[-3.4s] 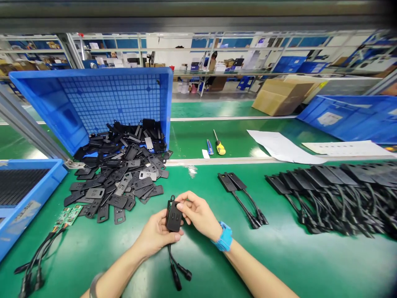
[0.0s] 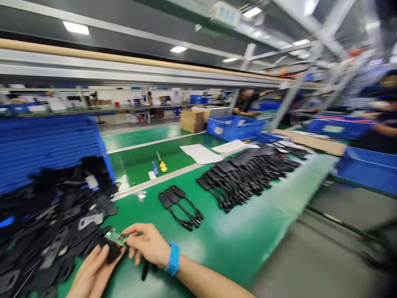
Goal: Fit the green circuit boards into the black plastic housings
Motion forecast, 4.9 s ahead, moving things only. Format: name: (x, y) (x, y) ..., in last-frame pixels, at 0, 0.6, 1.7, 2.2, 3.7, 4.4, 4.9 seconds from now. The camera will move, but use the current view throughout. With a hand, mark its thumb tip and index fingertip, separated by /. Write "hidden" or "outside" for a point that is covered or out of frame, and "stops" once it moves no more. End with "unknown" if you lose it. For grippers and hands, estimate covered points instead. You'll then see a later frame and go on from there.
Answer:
green circuit board with cables: (115, 238) (111, 260) (104, 270) (102, 271) (97, 270) (97, 264) (107, 267)
black plastic housing: (110, 249) (100, 264) (91, 272) (94, 276) (92, 273) (94, 267) (104, 268)
black plastic cover: hidden hidden hidden hidden hidden (118, 223) (108, 264)
left hand: (110, 245)/(112, 235) (120, 267)/(114, 241) (101, 259)/(102, 254) (108, 256)/(110, 250) (113, 261)/(111, 247) (117, 267)/(113, 251) (129, 278)/(127, 254)
right hand: (122, 240)/(121, 236) (128, 260)/(118, 255) (116, 273)/(122, 288) (113, 277)/(125, 286) (142, 206)/(142, 210) (127, 222)/(125, 213) (120, 254)/(122, 242)

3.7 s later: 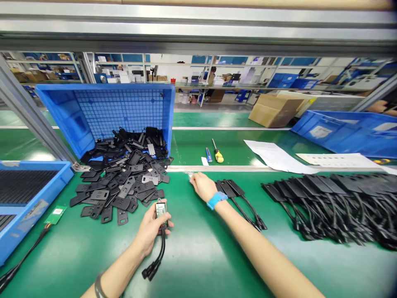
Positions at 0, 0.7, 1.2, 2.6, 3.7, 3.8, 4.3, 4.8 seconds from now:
green circuit board with cables: (161, 212) (162, 208) (173, 216) (211, 191) stops
black plastic housing: (161, 213) (162, 209) (171, 215) (211, 191) stops
black plastic cover: hidden (176, 186) (174, 214) (211, 191) stops
green circuit board with cables: (56, 214) (56, 214) (56, 214) (56, 214) (180, 188) (174, 190) (168, 197) (166, 205)
left hand: (171, 213)/(166, 201) (173, 218)/(167, 205) (184, 232)/(179, 212) (163, 221)/(169, 206) (133, 160)/(131, 157) (132, 157)/(130, 155) (163, 189)/(166, 197) (169, 208)/(167, 193)
right hand: (193, 181)/(192, 184) (178, 188)/(177, 180) (178, 210)/(177, 202) (212, 195)/(212, 184) (184, 204)/(175, 197) (183, 206)/(176, 198) (190, 206)/(184, 204) (186, 213)/(179, 209)

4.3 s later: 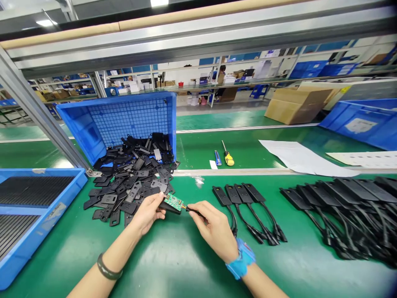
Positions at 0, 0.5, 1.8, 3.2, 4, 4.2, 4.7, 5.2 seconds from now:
green circuit board with cables: (174, 202) (171, 209) (168, 215) (175, 226) (170, 214) (169, 211) (173, 214) (177, 218)
black plastic housing: (169, 207) (169, 211) (166, 215) (174, 226) (168, 214) (167, 212) (172, 215) (176, 217)
black plastic cover: hidden hidden hidden hidden (156, 183) (154, 185) (176, 214) (177, 215)
left hand: (166, 194)/(170, 201) (171, 213)/(170, 198) (168, 209)/(167, 205) (180, 230)/(184, 229) (177, 216)/(173, 213) (176, 215)/(172, 212) (185, 229)/(182, 215) (187, 229)/(184, 217)
right hand: (193, 211)/(187, 209) (188, 219)/(182, 214) (177, 225)/(179, 236) (179, 221)/(179, 225) (158, 185)/(157, 181) (156, 186)/(157, 183) (180, 204)/(181, 199) (181, 210)/(183, 204)

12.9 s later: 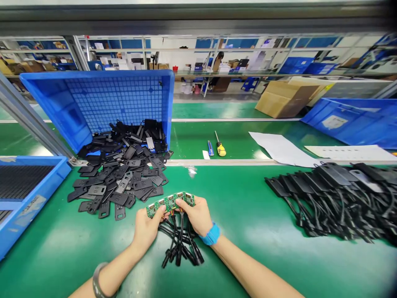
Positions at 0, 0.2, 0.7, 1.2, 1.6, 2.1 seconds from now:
panel of green circuit boards with cables: (170, 204) (171, 199) (172, 201) (174, 198) (178, 197) (181, 198)
left hand: (167, 207)/(170, 213) (166, 204)/(168, 206) (170, 206)/(167, 203) (171, 204)/(168, 196) (174, 202)/(174, 200) (176, 200)/(176, 198)

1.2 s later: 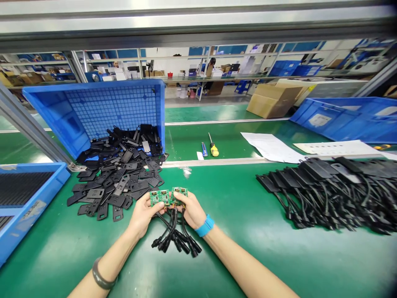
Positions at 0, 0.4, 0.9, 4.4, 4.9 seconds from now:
panel of green circuit boards with cables: (169, 198) (173, 197) (178, 199) hidden hidden
left hand: (166, 203)/(163, 197) (169, 201)/(169, 199) (171, 200)/(171, 198) unknown
right hand: (172, 193)/(170, 194) (170, 198)/(171, 196) (171, 195)/(173, 196) (168, 199)/(173, 199) (166, 211)/(165, 201)

